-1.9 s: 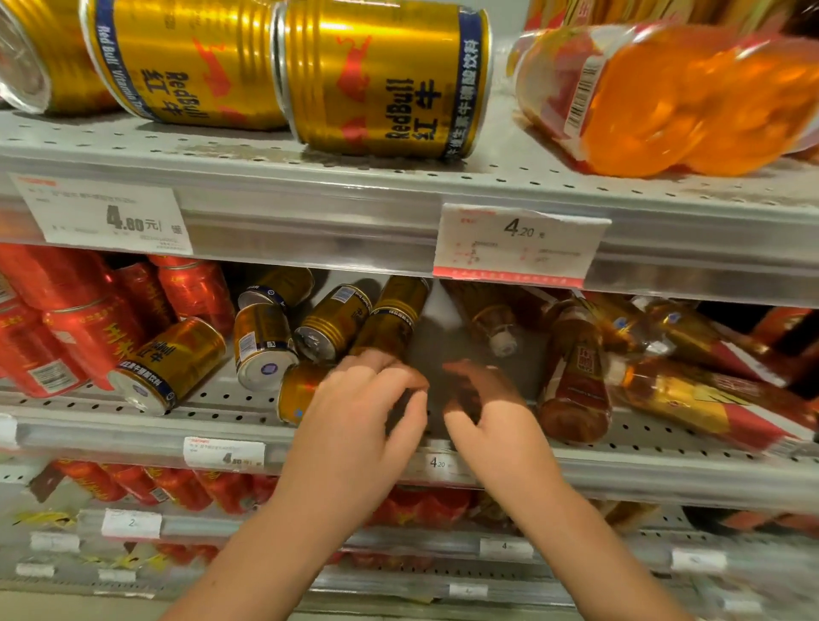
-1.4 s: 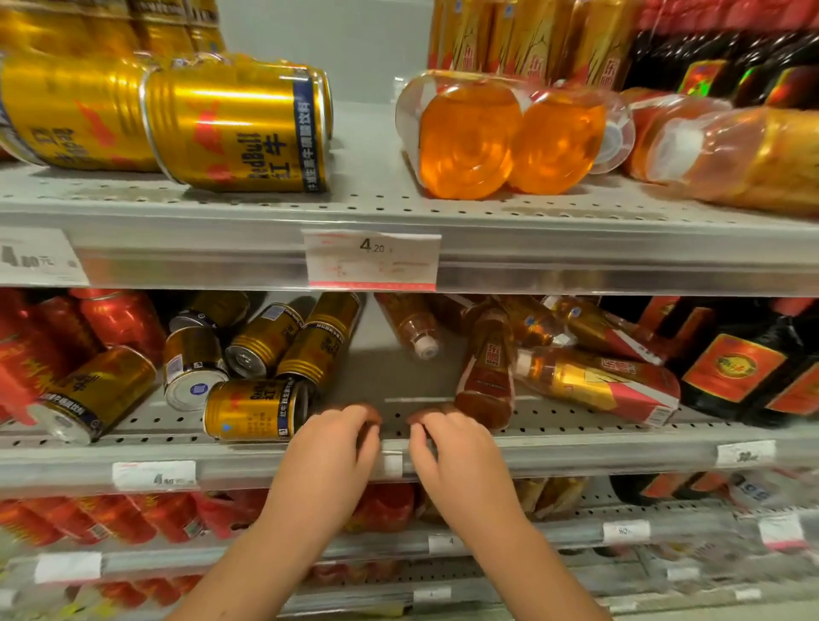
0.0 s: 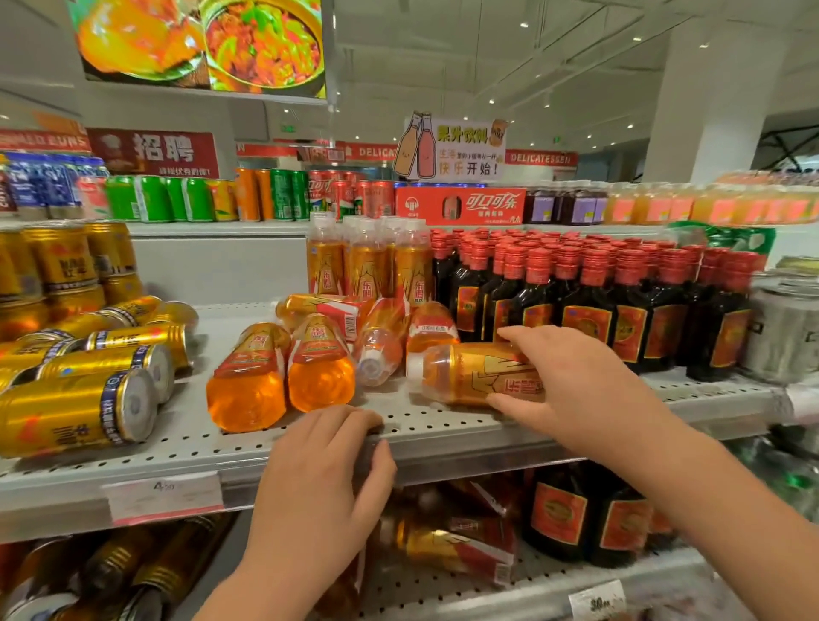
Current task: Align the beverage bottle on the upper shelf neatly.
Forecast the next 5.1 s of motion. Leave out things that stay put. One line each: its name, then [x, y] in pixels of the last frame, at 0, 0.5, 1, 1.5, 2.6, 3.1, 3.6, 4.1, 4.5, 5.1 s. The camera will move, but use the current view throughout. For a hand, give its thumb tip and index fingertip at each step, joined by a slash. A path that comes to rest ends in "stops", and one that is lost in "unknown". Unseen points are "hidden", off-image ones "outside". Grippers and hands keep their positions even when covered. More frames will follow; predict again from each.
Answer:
amber energy drink bottle: [480, 375] [496, 351] [541, 329] [540, 330] [530, 329] [521, 329] [510, 321] stops
amber energy drink bottle: [431, 328] [431, 328] [431, 328] [444, 346] [443, 314] [457, 306] stops
amber energy drink bottle: [320, 365] [320, 365] [320, 365] [320, 365] [320, 365] [320, 365] [320, 365] [320, 365] [301, 365] [299, 364]
left hand: [383, 446]/[382, 432] [392, 382]/[397, 394] [454, 329]/[441, 304] [464, 315]/[442, 337] [475, 320]/[421, 293] [479, 334]/[446, 287] [290, 304]/[290, 308] [285, 331]/[249, 358] [291, 331]/[251, 325] [282, 326]/[251, 328]
right hand: [488, 398]/[499, 326] [517, 387]/[525, 326] [564, 346]/[554, 325] [566, 342]/[566, 314] [558, 349]/[549, 316] [547, 347]/[546, 311] [552, 361]/[567, 336] [306, 331]/[326, 334] [259, 350]/[321, 336] [277, 332]/[326, 338]

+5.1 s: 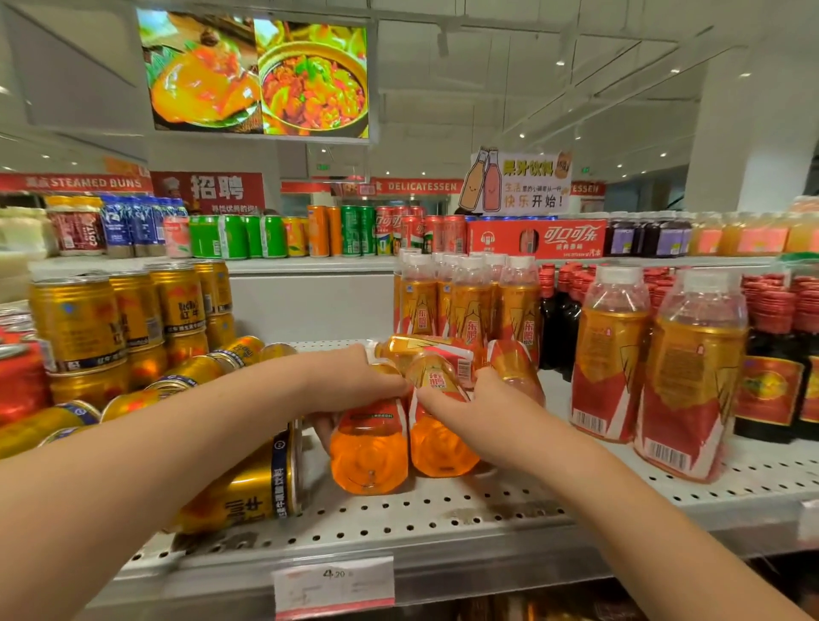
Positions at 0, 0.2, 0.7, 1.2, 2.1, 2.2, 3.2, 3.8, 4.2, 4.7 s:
amber energy drink bottle: [370, 435] [365, 385] [341, 353] [319, 336] stops
amber energy drink bottle: [439, 420] [434, 378] [399, 361] [369, 341] stops
amber energy drink bottle: [514, 369] [514, 369] [514, 369] [514, 369] [512, 390] [514, 391] [543, 334] stops
amber energy drink bottle: [429, 355] [429, 355] [429, 355] [429, 355] [429, 355] [429, 355] [436, 357] [436, 363] [475, 401] [464, 399]
left hand: [415, 375]/[377, 377] [405, 355]/[361, 326] [371, 346]/[334, 317] [343, 330]/[312, 308] [482, 416]/[533, 349] [500, 427]/[539, 360] [488, 315]/[475, 298] [450, 380]/[467, 326] [472, 422]/[499, 360] [471, 366]/[452, 421]
right hand: [423, 385]/[463, 390] [401, 402]/[442, 370] [368, 414]/[410, 360] [351, 386]/[398, 330] [514, 425]/[524, 365] [516, 426]/[526, 367] [507, 430]/[514, 370] [511, 428]/[512, 381] [502, 406]/[517, 349] [475, 363]/[477, 392]

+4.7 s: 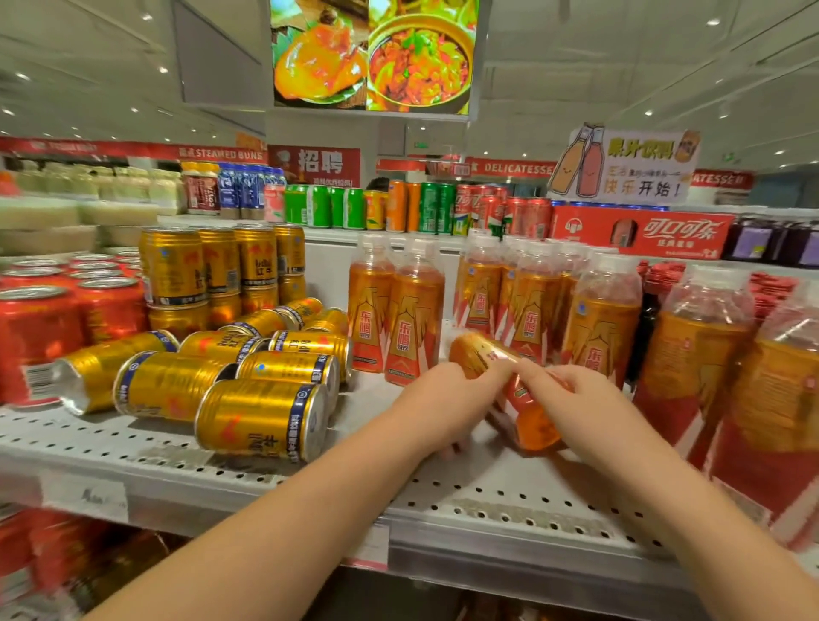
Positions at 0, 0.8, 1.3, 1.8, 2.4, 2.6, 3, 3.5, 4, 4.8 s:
amber energy drink bottle: [774, 416] [774, 416] [774, 416] [788, 416] [796, 410] [799, 411] [794, 411] [790, 405] [790, 407] [618, 355]
amber energy drink bottle: [691, 365] [691, 365] [691, 365] [691, 365] [691, 365] [691, 365] [691, 365] [691, 365] [685, 362] [561, 347]
amber energy drink bottle: [599, 327] [599, 327] [599, 327] [621, 335] [628, 325] [634, 324] [707, 317] [707, 317] [707, 317] hidden
amber energy drink bottle: [503, 391] [517, 335] [511, 319] [517, 311] [517, 311] [517, 311] [517, 311] [526, 316] [540, 315] hidden
left hand: [512, 356]/[485, 410] [523, 360]/[507, 329] [525, 335]/[502, 298] [624, 344]/[583, 321] [617, 332]/[579, 306] [614, 332]/[578, 306] [528, 293]/[480, 283] [545, 323]/[509, 300] [704, 399]/[664, 348] [572, 318]/[535, 296]
right hand: [517, 353]/[518, 386] [546, 416]/[560, 353] [699, 516]/[710, 571] [793, 445]/[810, 386] [766, 436]/outside [768, 438]/outside [771, 447]/[812, 389] [764, 442]/outside [776, 448]/outside [585, 369]/[621, 326]

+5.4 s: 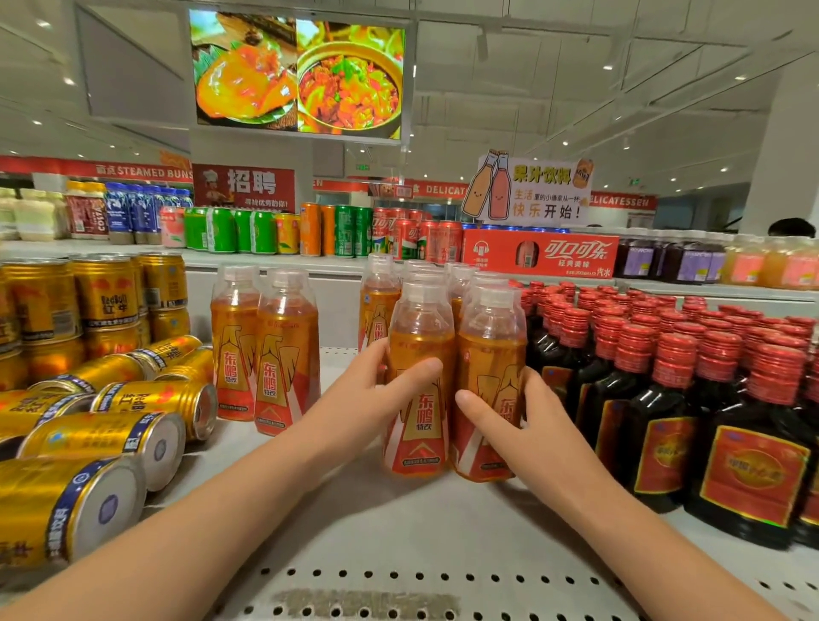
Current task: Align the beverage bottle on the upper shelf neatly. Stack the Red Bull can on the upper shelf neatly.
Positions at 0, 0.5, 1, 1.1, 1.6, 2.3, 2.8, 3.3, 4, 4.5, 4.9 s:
amber energy drink bottle: [237, 343] [237, 343] [237, 343] [237, 343] [237, 343] [287, 349] [331, 348] [330, 351] [340, 346] [346, 346] [333, 346]
amber energy drink bottle: [287, 353] [287, 353] [287, 353] [287, 353] [287, 353] [299, 379] [354, 387] [351, 386] [358, 367] stops
left hand: [439, 357]/[430, 333] [429, 382]/[414, 346] [428, 379]/[404, 345] [415, 371]/[394, 345] [201, 308]/[185, 280] [297, 344]/[304, 309] [347, 339]/[336, 310] [333, 281]/[335, 265] [346, 293]/[346, 281] [367, 306]/[361, 286] [334, 290]/[346, 300]
right hand: [462, 392]/[478, 362] [470, 390]/[490, 372] [469, 399]/[494, 369] [482, 392]/[528, 350] [261, 403]/[291, 348] [265, 393]/[298, 353] [322, 410]/[377, 356] [329, 417]/[374, 383] [306, 422]/[297, 410] [343, 418]/[320, 406] [325, 435]/[309, 436]

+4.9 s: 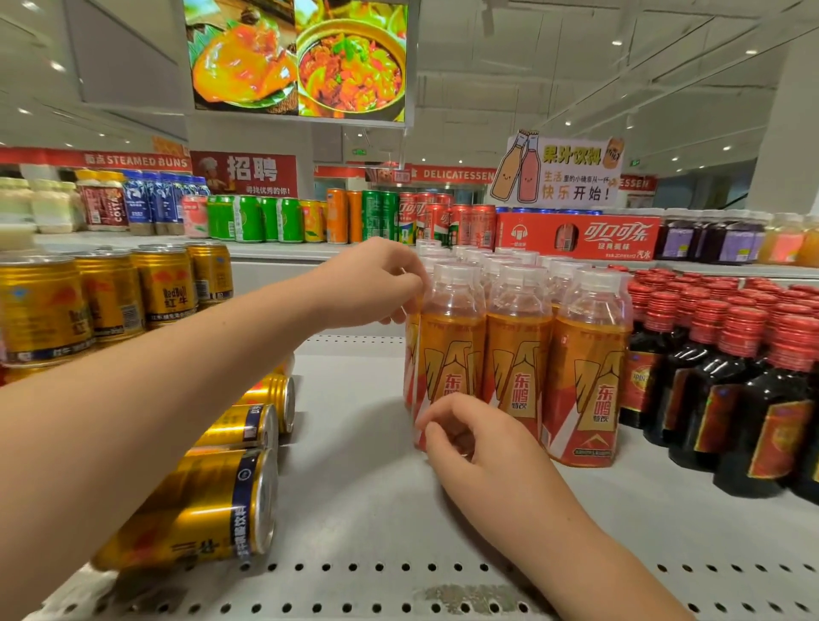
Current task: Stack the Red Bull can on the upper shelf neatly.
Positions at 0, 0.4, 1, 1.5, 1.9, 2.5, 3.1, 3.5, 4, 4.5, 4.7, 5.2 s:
gold Red Bull can: [186, 510] [186, 510] [197, 510] [203, 507] [240, 468] [300, 467] [293, 466] [295, 469] [292, 477] [317, 466] [337, 462] [332, 453]
gold Red Bull can: [40, 467] [40, 467] [40, 467] [40, 467] [23, 470] [89, 471] [196, 364] [306, 315] [303, 353] [328, 349] stops
gold Red Bull can: [230, 429] [230, 429] [230, 429] [230, 429] [230, 429] [230, 429] [230, 429] [230, 429] [230, 429] [230, 429] [230, 429] [204, 461]
left hand: [416, 277]/[430, 288] [317, 299]/[345, 306] [96, 533]/[131, 471] [87, 599]/[126, 463] [114, 515]/[156, 384] [39, 558]/[72, 433] [171, 410]/[166, 343] [285, 324]/[280, 297] [270, 352]/[277, 314] [240, 344]/[272, 317] [254, 405]/[261, 375] [179, 514]/[198, 410]
right hand: [432, 428]/[416, 429] [314, 483]/[320, 427] [125, 571]/[186, 450] [130, 605]/[183, 452] [150, 559]/[216, 440] [233, 495]/[292, 435] [220, 493]/[290, 444] [226, 487]/[292, 446] [232, 488]/[296, 443] [261, 473]/[327, 444] [284, 466]/[354, 402] [195, 514]/[195, 483]

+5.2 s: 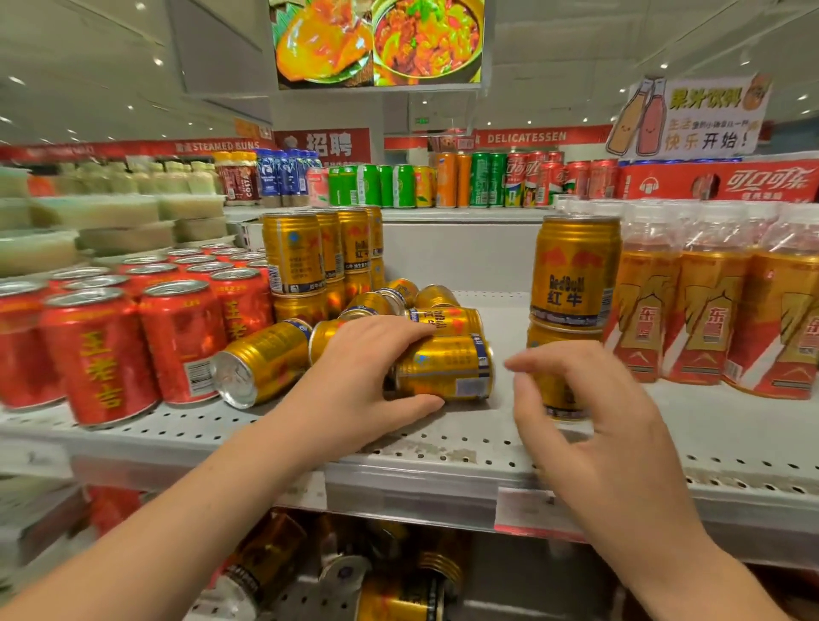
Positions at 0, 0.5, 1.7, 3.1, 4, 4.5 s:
gold Red Bull can: [443, 369] [418, 376] [440, 365] [482, 362] [516, 352] [516, 352]
gold Red Bull can: [262, 362] [245, 360] [401, 268] [493, 268] [525, 267] [525, 267]
gold Red Bull can: [339, 339] [339, 339] [339, 339] [339, 339] [355, 337] [302, 338]
gold Red Bull can: [444, 320] [444, 320] hidden hidden [433, 328] [444, 338]
left hand: [444, 402]/[438, 328] [365, 357]/[361, 312] [418, 285]/[380, 208] [501, 317]/[493, 288] [391, 359]/[377, 319] [353, 353]/[333, 327]
right hand: [516, 382]/[506, 362] [409, 416]/[411, 333] [422, 366]/[458, 328] [509, 377]/[515, 344] [427, 340]/[411, 287] [433, 336]/[426, 302]

